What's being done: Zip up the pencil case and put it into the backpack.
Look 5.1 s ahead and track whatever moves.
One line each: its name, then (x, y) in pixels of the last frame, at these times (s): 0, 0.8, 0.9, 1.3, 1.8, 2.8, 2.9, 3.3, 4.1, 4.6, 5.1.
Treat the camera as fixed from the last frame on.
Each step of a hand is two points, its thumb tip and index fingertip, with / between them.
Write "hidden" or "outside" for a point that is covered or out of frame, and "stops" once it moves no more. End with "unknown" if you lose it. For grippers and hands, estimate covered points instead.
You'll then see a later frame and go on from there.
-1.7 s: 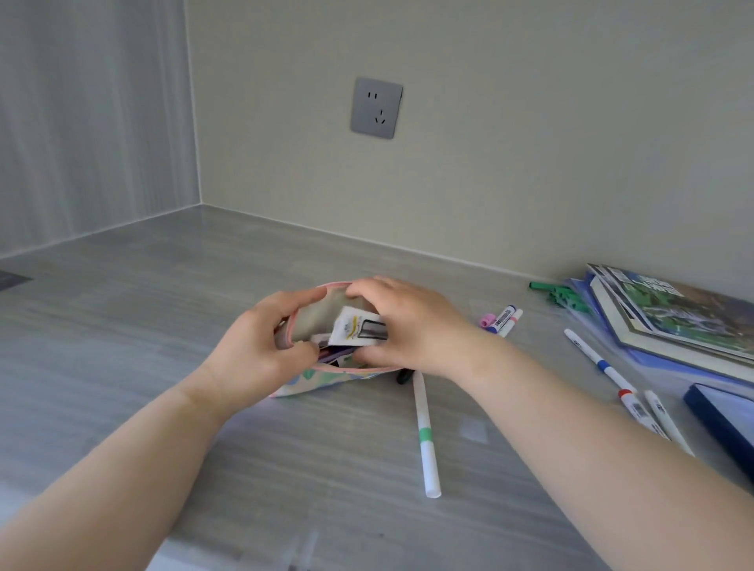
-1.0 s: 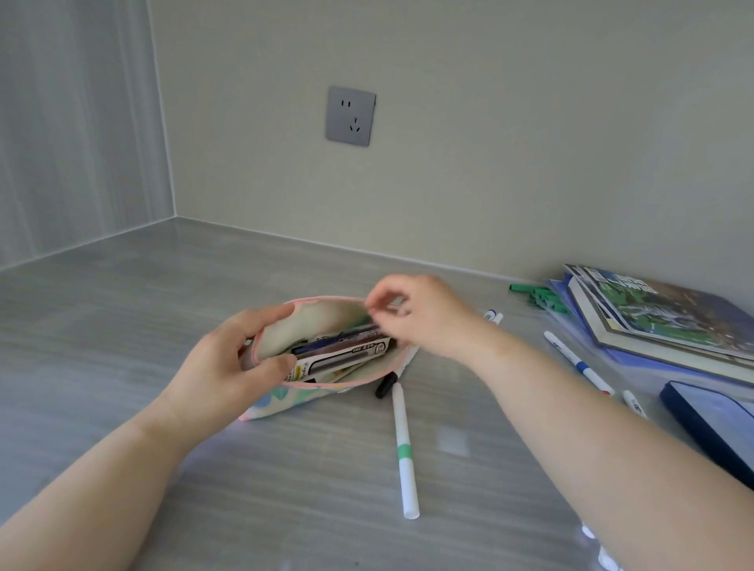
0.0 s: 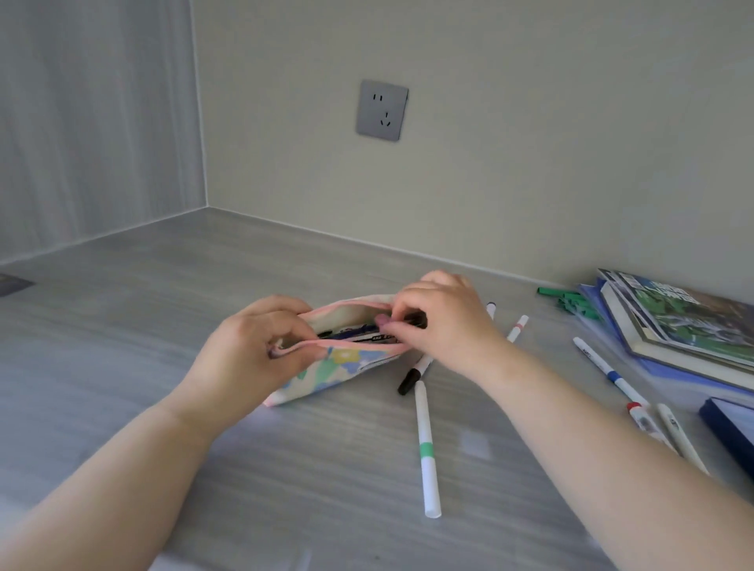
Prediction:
floral pencil case: (339, 351) (333, 352) (325, 360) (325, 367) (327, 375) (345, 376) (351, 376) (357, 358) outside hidden outside
left hand: (327, 360)/(335, 355) (331, 307)/(325, 296) (409, 355)/(408, 332) (454, 357)/(445, 363) (438, 341)/(425, 368) (224, 287)/(223, 275) (248, 283)/(219, 251) (283, 294)/(295, 306) outside outside outside
right hand: (373, 321)/(388, 323) (416, 323)/(436, 330) (410, 335)/(428, 328) (435, 358)/(430, 337) (424, 368)/(441, 382) (437, 377)/(467, 387) (439, 377)/(468, 385) (451, 360)/(472, 368) outside unknown

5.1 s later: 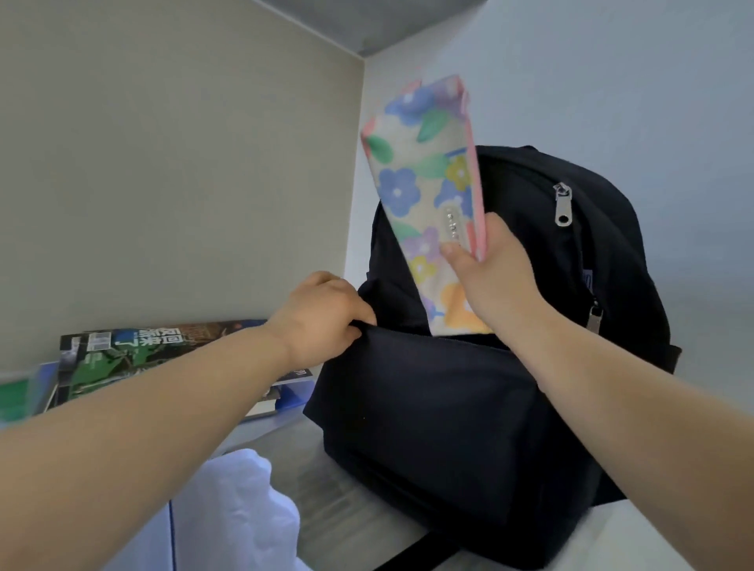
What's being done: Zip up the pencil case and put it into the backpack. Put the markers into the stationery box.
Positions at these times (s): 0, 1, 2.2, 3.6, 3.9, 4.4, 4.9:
floral pencil case: (430, 210) (402, 279) (406, 320) (408, 398) hidden hidden hidden
black Nike backpack: (495, 359) (488, 356) (467, 354) (497, 364) (495, 362) (211, 554) (211, 554)
left hand: (361, 314)/(383, 313) (367, 312)/(372, 311) (352, 305)/(373, 284) (387, 402)/(380, 418) (375, 382)/(376, 388) (254, 330)/(277, 321) unknown
right hand: (444, 235)/(449, 227) (397, 321)/(407, 345) (423, 358)/(431, 350) (433, 397)/(414, 406) (440, 367)/(470, 389) (466, 349)/(450, 355) outside

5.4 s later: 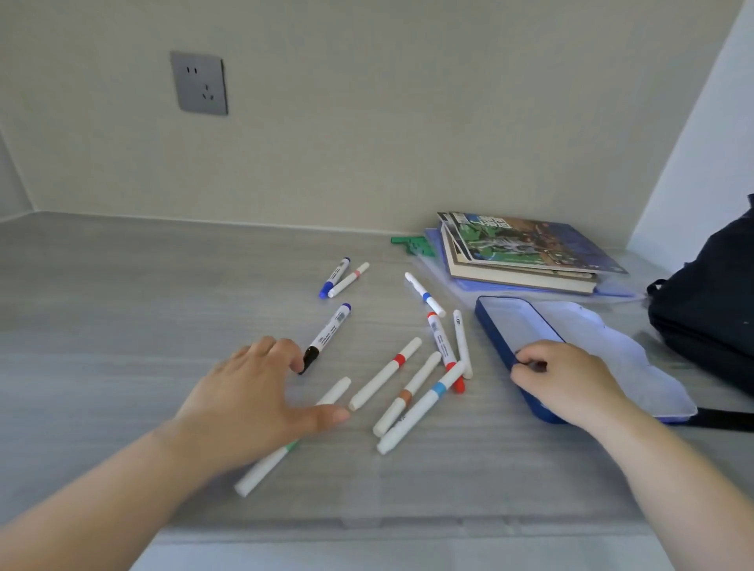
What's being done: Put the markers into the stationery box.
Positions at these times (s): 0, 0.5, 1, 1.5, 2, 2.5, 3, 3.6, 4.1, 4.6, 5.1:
white marker with green band: (291, 441) (317, 382) (398, 366) (453, 361) (503, 357) (548, 353) (540, 352) stops
white marker with red band: (385, 373) (385, 373) (447, 368) (507, 363) (566, 358) (557, 356) (529, 354) stops
white marker with light blue band: (422, 407) (422, 407) (402, 401) (451, 386) (496, 372) (539, 359) hidden hidden hidden hidden hidden
red-capped whiteboard marker: (445, 351) (445, 351) (445, 351) (445, 351) (445, 351) (445, 351) (445, 351) (445, 353) (426, 286) (330, 308) (297, 288)
plain white pen: (463, 344) (463, 344) (463, 344) (463, 344) (463, 344) (463, 344) (463, 344) (463, 344) (444, 281) (353, 316) (315, 298)
black-capped whiteboard marker: (324, 338) (324, 338) (324, 338) (324, 338) (324, 338) (324, 338) (309, 346) (349, 383) (332, 350) (316, 320) (302, 293)
left hand: (359, 421)/(314, 363) (339, 368)/(322, 375) (428, 387)/(403, 347) (435, 336)/(441, 331) (535, 333)/(556, 343) (529, 329)/(556, 328) (377, 296)/(338, 312) (472, 354)/(435, 314) (403, 298)/(405, 291) (339, 329)/(325, 311) (302, 306)/(287, 300)
right hand: (514, 363)/(520, 379) (519, 359)/(514, 369) (532, 351)/(530, 353) (629, 387)/(634, 356) (636, 377)/(626, 358) (642, 374)/(622, 356) (637, 378)/(614, 362) (633, 377)/(612, 369) (634, 378)/(612, 368) (630, 379)/(609, 376) (624, 379)/(608, 375)

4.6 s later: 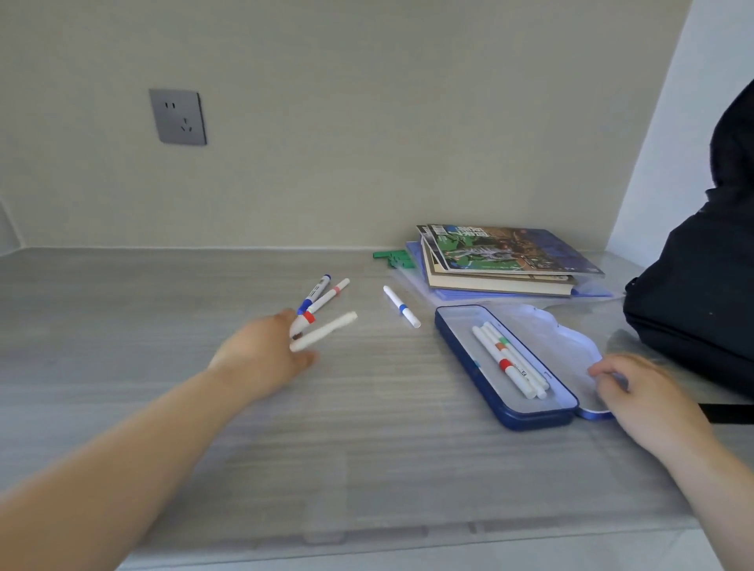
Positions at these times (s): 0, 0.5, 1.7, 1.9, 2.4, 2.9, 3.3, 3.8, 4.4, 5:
red-capped whiteboard marker: (300, 324) (271, 306) (320, 277) (351, 252) (508, 363) (491, 369) (482, 357) stops
plain white pen: (323, 331) (288, 315) (330, 279) (362, 254) (517, 382) (495, 383) (488, 373) stops
black-capped whiteboard marker: (293, 338) (278, 312) (324, 275) (367, 249) (515, 381) (514, 365) (509, 358) stops
blue-capped whiteboard marker: (313, 295) (313, 295) (318, 268) (359, 241) (529, 395) (518, 383) (512, 376) stops
white marker with pink band: (329, 297) (329, 297) (329, 297) (329, 297) (329, 297) (329, 297) (332, 293) (377, 264) (413, 278) (503, 348)
white marker with dark blue band: (402, 306) (402, 306) (402, 306) (402, 306) (402, 306) (402, 306) (402, 306) (402, 306) (416, 285) (507, 350)
left hand: (311, 344)/(298, 328) (277, 324)/(262, 320) (301, 290)/(302, 270) (345, 265)/(350, 257) (479, 347)/(510, 356) (500, 360)/(525, 349) (346, 286)/(324, 269) (366, 284)/(355, 280) (397, 296)/(399, 298) (466, 334)/(502, 316)
right hand: (601, 377)/(582, 375) (596, 377)/(580, 374) (598, 396)/(566, 366) (582, 380)/(569, 371) (597, 368)/(584, 356) (599, 367)/(583, 357) (594, 374)/(581, 365) (591, 374)/(577, 365) (591, 376)/(579, 366) (602, 374)/(586, 354)

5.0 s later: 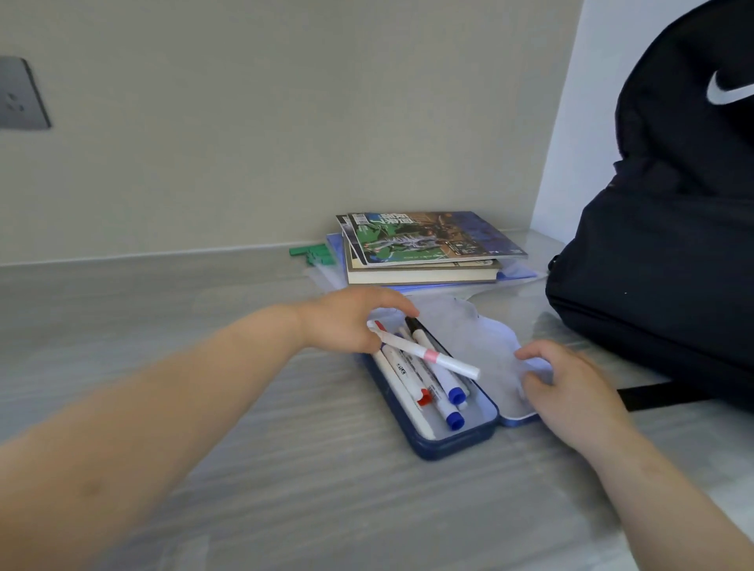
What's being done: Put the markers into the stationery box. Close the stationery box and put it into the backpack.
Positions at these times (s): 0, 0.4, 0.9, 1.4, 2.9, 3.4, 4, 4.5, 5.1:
blue tin stationery box: (450, 374) (449, 374) (326, 382) (293, 369) (252, 389) (256, 384) (341, 281) outside outside
white marker with pink band: (424, 352) (412, 347) (327, 406) (277, 374) hidden hidden hidden hidden hidden
black Nike backpack: (672, 224) (672, 224) (672, 224) (672, 224) (672, 224) (672, 224) (672, 224) (672, 224) outside
left hand: (381, 342)/(420, 316) (403, 369)/(402, 363) (313, 415)/(323, 385) (230, 346)/(241, 351) (218, 372)/(225, 323) (187, 436)/(226, 373) (313, 278)/(337, 227) (511, 164)/(537, 154) (640, 195)/(648, 206)
right hand: (527, 370)/(511, 349) (552, 370)/(523, 351) (399, 293)/(377, 282) (355, 278)/(327, 263) (246, 396)/(268, 337) (295, 425)/(302, 355) (353, 289)/(329, 222) (750, 130)/outside outside

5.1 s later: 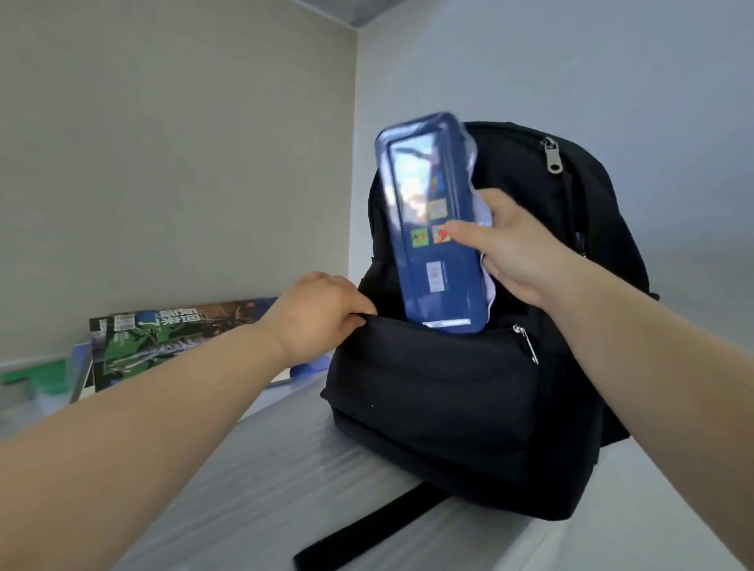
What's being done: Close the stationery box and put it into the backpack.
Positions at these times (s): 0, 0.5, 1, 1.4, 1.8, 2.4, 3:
blue tin stationery box: (434, 224) (410, 289) (422, 299) (422, 304) hidden hidden hidden
black Nike backpack: (489, 324) (458, 320) (469, 329) (477, 328) (474, 330) (481, 335) (489, 327)
left hand: (368, 305)/(381, 311) (353, 316)/(353, 326) (332, 322)/(340, 325) (343, 291)/(355, 301) (358, 291)/(362, 293) (390, 301)/(389, 301) (320, 337)/(327, 328)
right hand: (439, 225)/(449, 205) (423, 308)/(415, 292) (464, 327)/(446, 323) (460, 344)/(449, 337) (440, 334)/(406, 327) (465, 326)/(473, 338) (494, 328)/(486, 324)

